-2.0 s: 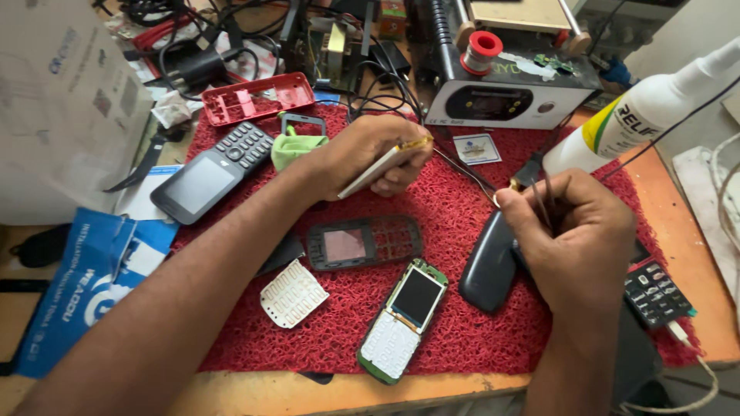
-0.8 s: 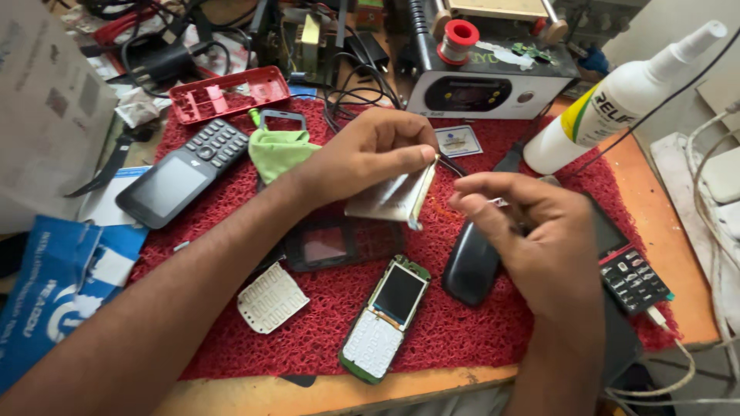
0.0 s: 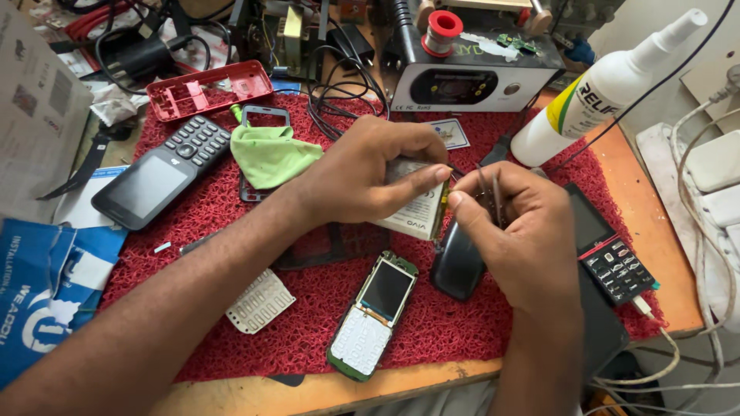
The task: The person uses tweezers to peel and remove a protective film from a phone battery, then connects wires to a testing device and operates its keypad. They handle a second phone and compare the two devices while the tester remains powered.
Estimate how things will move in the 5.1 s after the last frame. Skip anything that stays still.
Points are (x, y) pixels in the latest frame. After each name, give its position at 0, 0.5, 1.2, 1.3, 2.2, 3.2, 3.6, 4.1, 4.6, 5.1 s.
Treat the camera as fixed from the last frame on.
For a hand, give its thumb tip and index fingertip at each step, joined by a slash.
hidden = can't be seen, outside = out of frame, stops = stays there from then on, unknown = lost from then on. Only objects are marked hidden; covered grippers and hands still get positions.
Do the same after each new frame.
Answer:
silver-white Vivo phone battery: (412, 203) (399, 179) (346, 116) (348, 123) (391, 181) (393, 188) (395, 187) (401, 192) (407, 195) (413, 197)
metal tweezers: (494, 201) (495, 210) (534, 208) (530, 206) (482, 221) (486, 221) (477, 226) (473, 227) stops
small strip of yellow film: (445, 196) (445, 192) (454, 182) hidden hidden hidden hidden hidden hidden hidden
left hand: (444, 176)/(436, 168) (427, 140)/(419, 142) (359, 66)/(375, 99) (364, 84)/(381, 106) (422, 135)/(423, 155) (426, 144)/(423, 161) (428, 145)/(425, 163) (429, 149)/(424, 146) (432, 154)/(429, 143) (437, 160)/(428, 153)
right hand: (455, 200)/(457, 199) (457, 195)/(460, 194) (481, 188)/(476, 193) (468, 197)/(483, 197) (417, 210)/(425, 182) (431, 203)/(439, 185) (429, 208)/(428, 190) (430, 209)/(434, 201) (432, 208)/(438, 202) (432, 214)/(437, 204)

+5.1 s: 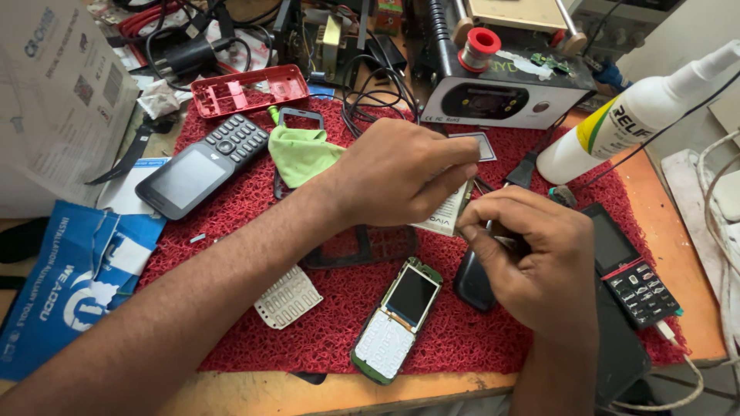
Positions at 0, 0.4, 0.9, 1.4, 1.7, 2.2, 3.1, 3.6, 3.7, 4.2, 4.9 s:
silver-white Vivo phone battery: (444, 209) (437, 211) (455, 202) (464, 199) (464, 198) (462, 208) (473, 223) (457, 219) (450, 211) (421, 190) (421, 199)
metal tweezers: (504, 237) (506, 238) (537, 211) (533, 224) (533, 229) (520, 233) (529, 238) (535, 217) (537, 191) (545, 196) hidden
yellow film strip with battery connector: hidden hidden hidden hidden hidden hidden (491, 207) (486, 189) (484, 177) (467, 148) (458, 166)
left hand: (470, 174)/(461, 167) (463, 179)/(458, 170) (472, 245)/(476, 193) (482, 208)/(493, 189) (484, 216)/(500, 191) (485, 220)/(490, 201) (491, 216)/(498, 196) (472, 182)/(483, 176) (466, 163)/(481, 157) (459, 133)/(500, 162) (461, 157)/(477, 179)
right hand: (463, 227)/(469, 218) (466, 231)/(467, 225) (507, 201)/(504, 201) (508, 207)/(501, 209) (505, 206)/(500, 213) (498, 210)/(493, 217) (519, 207)/(508, 210) (517, 202)/(510, 182) (522, 199)/(533, 172) (507, 173)/(524, 161) (597, 330)/(561, 312)

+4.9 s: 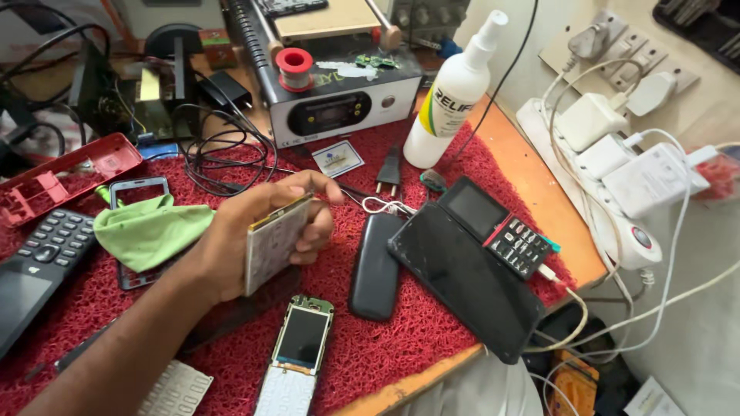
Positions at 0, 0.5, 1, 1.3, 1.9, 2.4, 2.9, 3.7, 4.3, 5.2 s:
left hand: (297, 192)/(331, 203) (279, 188)/(324, 186) (287, 187)/(331, 186) (290, 188)/(331, 187) (292, 192)/(331, 197) (293, 190)/(332, 205) (297, 191)/(335, 218) stops
right hand: (425, 334)/(398, 324) (498, 270)/(485, 246) (521, 237)/(514, 226) (525, 241)/(516, 229) (527, 246)/(522, 227) (524, 242)/(518, 222) (508, 249)/(506, 224) (505, 249)/(504, 223) (506, 249)/(507, 221) (529, 226)/(551, 192)

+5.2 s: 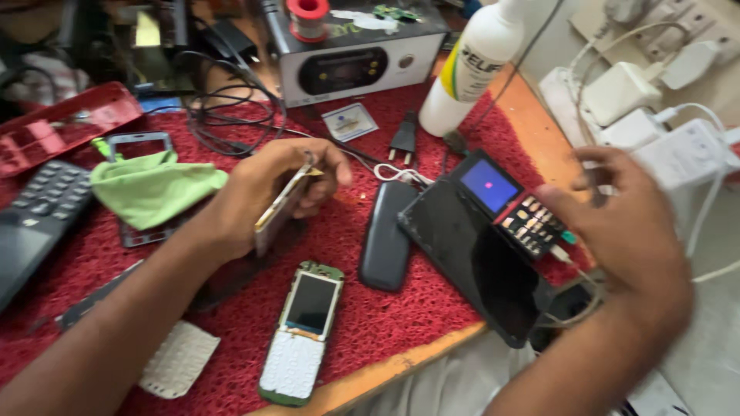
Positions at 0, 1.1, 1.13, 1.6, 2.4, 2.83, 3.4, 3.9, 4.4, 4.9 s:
silver-white Vivo phone battery: (283, 208) (274, 220) (273, 220) (273, 221) (263, 221) (258, 221) (258, 225) (263, 224) stops
metal tweezers: (593, 187) (336, 186) (335, 187) (337, 189) (323, 207) (309, 200) (311, 217) (308, 215) (299, 215) (305, 220)
yellow film strip with battery connector: (313, 171) (299, 170) (299, 170) (292, 173) (280, 175) (272, 173) (272, 181) stops
left hand: (309, 151)/(341, 183) (307, 158)/(314, 206) (306, 159)/(314, 206) (304, 159)/(326, 207) (307, 149)/(336, 177) stops
right hand: (549, 196)/(575, 161) (322, 194)/(315, 165) (322, 194)/(315, 165) (320, 182)/(315, 165) (303, 201)/(309, 186) (298, 200)/(302, 182) (289, 211)/(303, 202) (283, 208)/(288, 191) (281, 210)/(285, 195) (284, 219)/(303, 212)

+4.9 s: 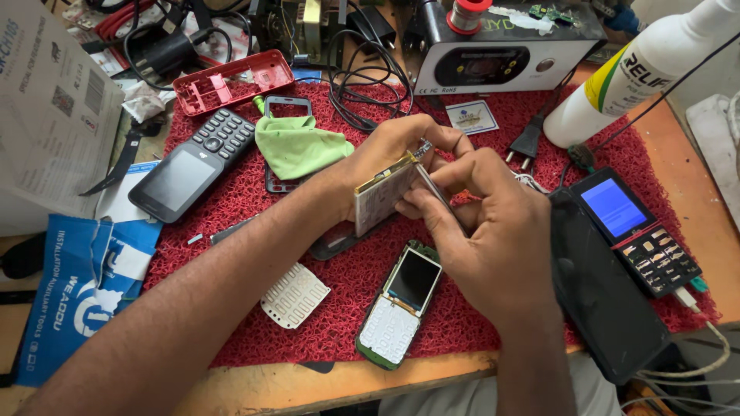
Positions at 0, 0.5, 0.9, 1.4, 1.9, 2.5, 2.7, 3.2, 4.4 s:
metal tweezers: (439, 195) (443, 188) (433, 220) (435, 194) (426, 198) (418, 198) (421, 199) (410, 197) (412, 199)
yellow film strip with battery connector: (412, 157) (415, 149) (405, 167) (399, 154) (397, 156) (393, 164) (394, 161) stops
left hand: (446, 129)/(466, 165) (441, 131)/(464, 169) (448, 164)/(454, 152) (436, 120)/(461, 159) (432, 123)/(463, 154) (433, 121)/(464, 149) (429, 123)/(458, 156) (437, 125)/(454, 160) (432, 122)/(454, 158)
right hand: (419, 191)/(439, 188) (425, 180)/(425, 164) (424, 206)/(404, 208) (423, 185)/(421, 170) (404, 198)/(423, 183) (406, 197)/(407, 187) (403, 195)/(416, 184) (401, 194)/(392, 195) (394, 200)/(414, 189)

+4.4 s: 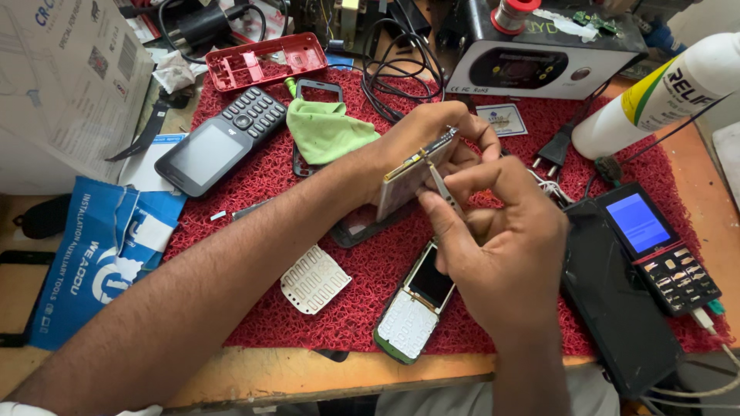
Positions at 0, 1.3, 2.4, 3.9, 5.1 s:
silver-white Vivo phone battery: (413, 177) (411, 180) (409, 177) (407, 180) (438, 114)
metal tweezers: (447, 196) (439, 202) (432, 208) (451, 203) (553, 178)
yellow film strip with battery connector: (424, 156) (413, 164) (399, 175) (438, 157) (531, 111)
left hand: (469, 122)/(486, 161) (469, 124)/(488, 159) (466, 129)/(477, 162) (464, 126)/(479, 161) (528, 111)/(522, 121)
right hand: (429, 196)/(451, 187) (424, 198)/(434, 186) (413, 202)/(425, 192) (433, 199)/(443, 192) (533, 154)/(532, 142)

